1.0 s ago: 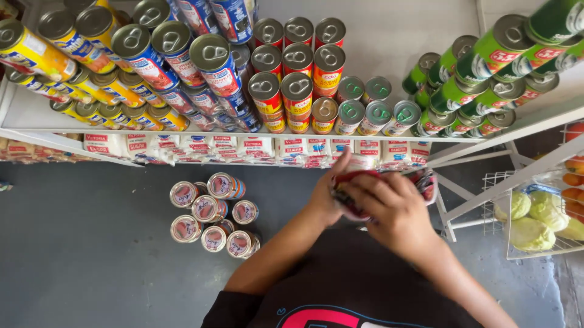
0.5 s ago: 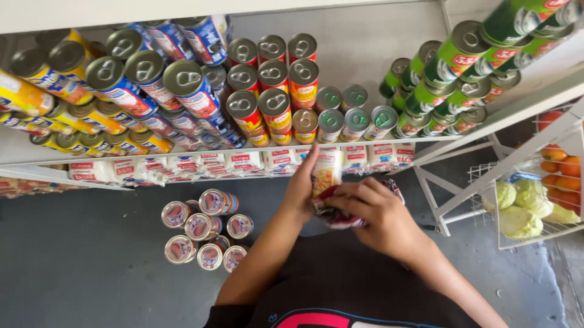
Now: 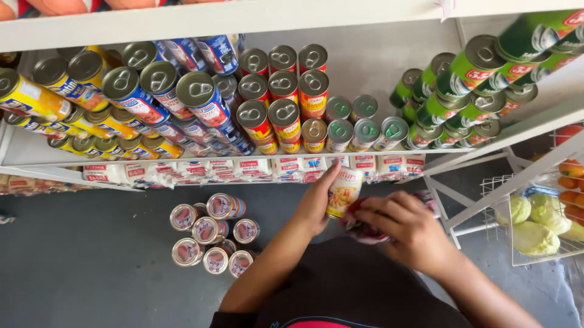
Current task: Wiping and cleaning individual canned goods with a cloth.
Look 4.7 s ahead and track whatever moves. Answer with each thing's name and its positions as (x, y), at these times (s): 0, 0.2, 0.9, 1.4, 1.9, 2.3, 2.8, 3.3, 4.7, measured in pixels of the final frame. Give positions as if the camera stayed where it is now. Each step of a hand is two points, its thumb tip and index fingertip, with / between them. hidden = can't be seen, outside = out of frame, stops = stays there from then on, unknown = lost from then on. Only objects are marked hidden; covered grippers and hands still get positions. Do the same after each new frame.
white and yellow tuna can: (343, 193) (356, 176) (348, 198) (348, 181) (335, 176) (340, 182) (349, 187) (337, 160) (328, 170)
red patterned cloth: (376, 220) (372, 201) (376, 177) (365, 207) (363, 209) (373, 208) (382, 197) (363, 215) (373, 216)
left hand: (335, 164)/(354, 172) (344, 157)/(363, 170) (336, 161)/(355, 174) (329, 158)/(358, 174) (308, 151)/(335, 157) (315, 152)/(345, 145) (341, 157)/(354, 149) (300, 133)/(344, 135) (286, 148)/(324, 147)
right hand: (385, 233)/(356, 211) (366, 213)/(345, 197) (363, 188)/(350, 166) (355, 220)/(336, 201) (358, 213)/(346, 197) (361, 221)/(364, 199) (377, 209)/(376, 173) (347, 223)/(350, 202) (355, 227)/(347, 208)

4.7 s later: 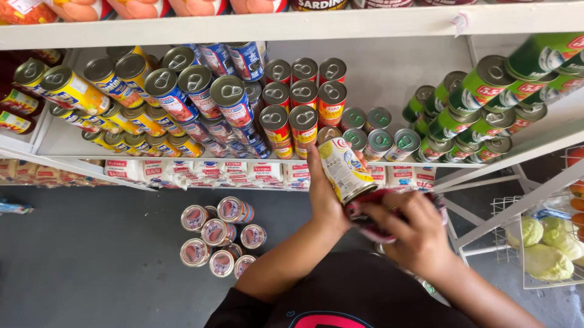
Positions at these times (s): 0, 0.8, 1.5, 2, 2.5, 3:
white and yellow tuna can: (346, 170) (379, 206) (375, 214) (366, 218) stops
red patterned cloth: (388, 214) (410, 197) (421, 206) (411, 227) (422, 213) (418, 233)
left hand: (307, 147)/(343, 149) (393, 242)/(377, 181) (389, 255)/(376, 199) (381, 261)/(373, 200) (376, 262)/(372, 207) (379, 257)/(371, 203)
right hand: (369, 225)/(363, 205) (404, 203)/(390, 183) (406, 218)/(389, 202) (396, 247)/(383, 233) (411, 229)/(392, 218) (398, 250)/(382, 242)

